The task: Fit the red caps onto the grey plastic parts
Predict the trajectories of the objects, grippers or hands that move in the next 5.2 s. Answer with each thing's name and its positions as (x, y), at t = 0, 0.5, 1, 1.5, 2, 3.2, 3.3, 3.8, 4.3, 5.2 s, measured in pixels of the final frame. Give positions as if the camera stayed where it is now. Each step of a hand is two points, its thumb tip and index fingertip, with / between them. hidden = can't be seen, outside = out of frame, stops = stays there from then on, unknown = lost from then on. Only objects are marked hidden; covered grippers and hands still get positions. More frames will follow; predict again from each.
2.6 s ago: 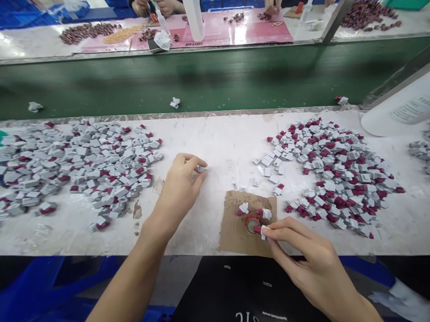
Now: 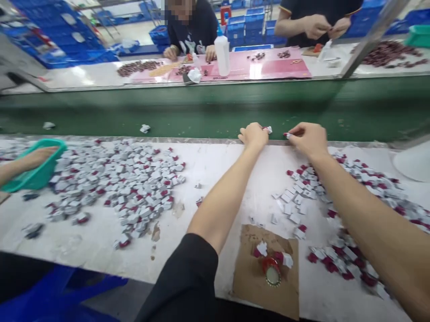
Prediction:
grey plastic part with red cap: (268, 130) (151, 172) stops
grey plastic part with red cap: (288, 135) (290, 177) (297, 306) (291, 305) (294, 310) (315, 275) (311, 256) (275, 134) (199, 151) (199, 151)
grey plastic part with red cap: hidden hidden hidden (331, 159) (331, 159) (331, 159) (331, 159) (305, 134) (303, 172) (297, 295)
small grey plastic piece: (208, 218) (206, 209) (220, 235) (239, 240) (250, 244) (297, 257) (296, 243) hidden hidden hidden
left hand: (266, 132)/(264, 132) (207, 216)/(208, 204) (217, 233)/(217, 230) (234, 239)/(238, 233) (249, 240)/(251, 236) (300, 258)/(304, 253) (298, 240)/(302, 237) (269, 137)/(270, 133) (293, 166)/(295, 166) (220, 224)/(230, 212)

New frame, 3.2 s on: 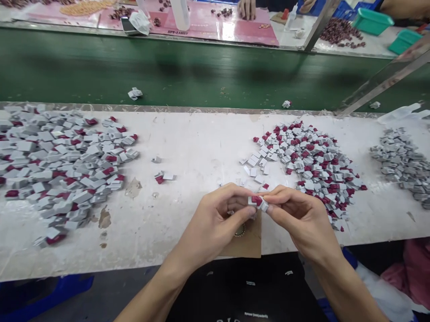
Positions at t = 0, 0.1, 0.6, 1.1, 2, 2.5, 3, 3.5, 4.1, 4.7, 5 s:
grey plastic part with red cap: (261, 203) (259, 191) (240, 100) (46, 97) stops
grey plastic part with red cap: (286, 105) (286, 105) (269, 101) (260, 120) (248, 230) (243, 238) (247, 236) (271, 199) (269, 196) (234, 110) (229, 98)
grey plastic part with red cap: (375, 105) (375, 105) (375, 105) (375, 105) (375, 105) (375, 105) (375, 105) (375, 105) (375, 105) (375, 105) (255, 83)
small grey plastic piece: (252, 201) (251, 189) hidden hidden hidden hidden hidden hidden hidden hidden hidden
small grey plastic piece: hidden hidden hidden hidden hidden (167, 175) (199, 193) (243, 190) (256, 192) hidden hidden
left hand: (258, 207)/(262, 202) (257, 193)/(261, 190) (236, 106)/(236, 101) (255, 127)/(257, 127) (181, 194)/(192, 180) (165, 178)/(170, 178) (194, 197)/(201, 192) (250, 196)/(249, 190) (265, 198)/(264, 193) (233, 117)/(232, 112) (227, 103)/(223, 92)
right hand: (263, 206)/(262, 205) (261, 192)/(259, 190) (264, 104)/(264, 101) (257, 135)/(259, 128) (258, 228)/(254, 231) (254, 240)/(250, 248) (256, 240)/(251, 248) (276, 201)/(278, 193) (274, 199)/(273, 194) (263, 112)/(260, 99) (249, 98)/(248, 94)

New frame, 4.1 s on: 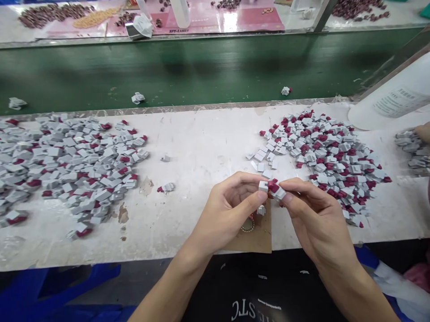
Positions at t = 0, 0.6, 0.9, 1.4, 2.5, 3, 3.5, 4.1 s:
grey plastic part with red cap: (276, 189) (238, 102) (232, 91) (186, 89) stops
grey plastic part with red cap: (286, 90) (286, 90) (258, 72) hidden (280, 216) (267, 229) (255, 227) (251, 229)
small grey plastic piece: hidden hidden hidden hidden (252, 156) (223, 165) (215, 176) (212, 184)
left hand: (273, 192)/(271, 186) (237, 110)/(235, 105) (231, 96)/(226, 84) (272, 107)/(276, 104) (250, 158)/(253, 158) (223, 166)/(227, 167) (208, 178)/(218, 175) (206, 190)/(220, 180)
right hand: (282, 192)/(281, 187) (269, 102)/(265, 89) (254, 89)/(252, 85) (276, 104)/(278, 99) (282, 219)/(279, 223) (274, 234)/(272, 239) (267, 234)/(259, 238) (264, 236)/(255, 239)

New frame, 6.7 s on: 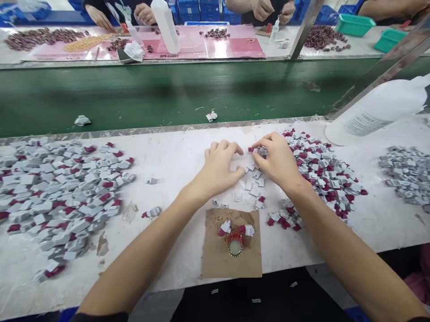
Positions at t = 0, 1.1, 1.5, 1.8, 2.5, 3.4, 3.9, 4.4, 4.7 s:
grey plastic part with red cap: (254, 149) (244, 254) (246, 253) (260, 231) (253, 227) (255, 214) (215, 132) (199, 113) (107, 126)
grey plastic part with red cap: hidden hidden hidden hidden hidden hidden hidden (285, 159) (290, 185)
small grey plastic piece: hidden (215, 199) (223, 208) (238, 208) (248, 212) (249, 210) hidden hidden hidden
left hand: (238, 164)/(241, 156) (226, 203)/(227, 201) (232, 213)/(228, 208) (249, 216)/(249, 205) (258, 220)/(261, 213) (253, 214)/(261, 212) (212, 137)/(211, 132) (196, 117)/(192, 114) (225, 153)/(232, 145)
right hand: (256, 152)/(251, 151) (257, 257)/(246, 263) (259, 251)/(250, 260) (269, 214)/(270, 210) (263, 216)/(256, 211) (262, 214)/(252, 211) (286, 162)/(285, 156) (283, 160)/(282, 157) (291, 189)/(290, 181)

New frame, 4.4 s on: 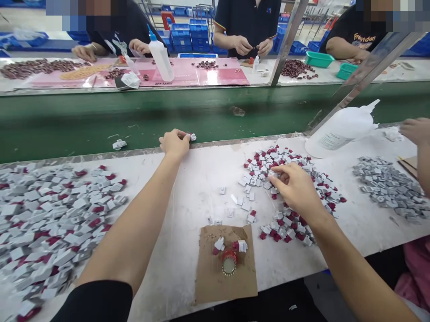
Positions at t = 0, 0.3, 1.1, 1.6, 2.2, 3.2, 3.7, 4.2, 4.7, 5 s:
grey plastic part with red cap: (192, 137) (60, 146) stops
grey plastic part with red cap: (272, 174) (274, 199) (265, 229) (243, 235) (239, 243) (235, 282) (245, 271) (247, 251) stops
small grey plastic piece: hidden hidden (241, 210) (235, 224) (231, 223) (192, 229) (204, 224) (237, 228) (240, 227) (241, 232)
left hand: (190, 139)/(186, 136) (218, 171)/(223, 164) (248, 204)/(246, 208) (246, 225)/(240, 223) (240, 223)/(236, 221) (191, 231)/(193, 228) (205, 229)/(203, 225) (244, 231)/(243, 226) (245, 232)/(246, 225) (247, 236)/(251, 232)
right hand: (271, 175)/(269, 172) (276, 203)/(275, 196) (266, 230)/(266, 223) (253, 239)/(247, 240) (252, 240)/(247, 243) (248, 278)/(236, 281) (253, 257)/(249, 257) (256, 233)/(253, 225) (254, 235)/(251, 228) (253, 238)/(251, 239)

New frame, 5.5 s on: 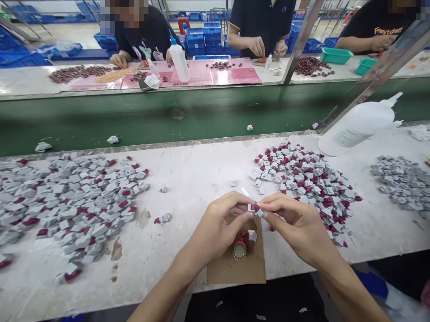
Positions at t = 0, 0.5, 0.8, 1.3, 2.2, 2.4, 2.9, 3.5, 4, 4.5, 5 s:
grey plastic part with red cap: (257, 209) (220, 157) (222, 135) (222, 125) (216, 129) stops
grey plastic part with red cap: (250, 127) (250, 127) (233, 124) (253, 134) (265, 221) (261, 232) (254, 251) (245, 250) (262, 208) (263, 206) (259, 204)
small grey plastic piece: hidden hidden hidden hidden hidden hidden (243, 177) (211, 202) (243, 203) (252, 204) (253, 205)
left hand: (254, 211)/(260, 210) (222, 159)/(224, 157) (226, 139)/(224, 138) (225, 126)/(221, 124) (256, 219)/(261, 220) (244, 189)/(254, 185) (241, 181)/(246, 179) (212, 203)/(215, 199) (249, 207)/(249, 202) (259, 208)/(258, 204) (257, 210)/(261, 208)
right hand: (262, 211)/(257, 216) (244, 136)/(245, 131) (227, 127)/(231, 122) (254, 150)/(255, 147) (267, 228)/(262, 229) (268, 236)/(262, 240) (264, 259)/(256, 262) (256, 259)/(243, 262) (272, 213)/(271, 209) (271, 209)/(270, 207) (262, 210)/(260, 209)

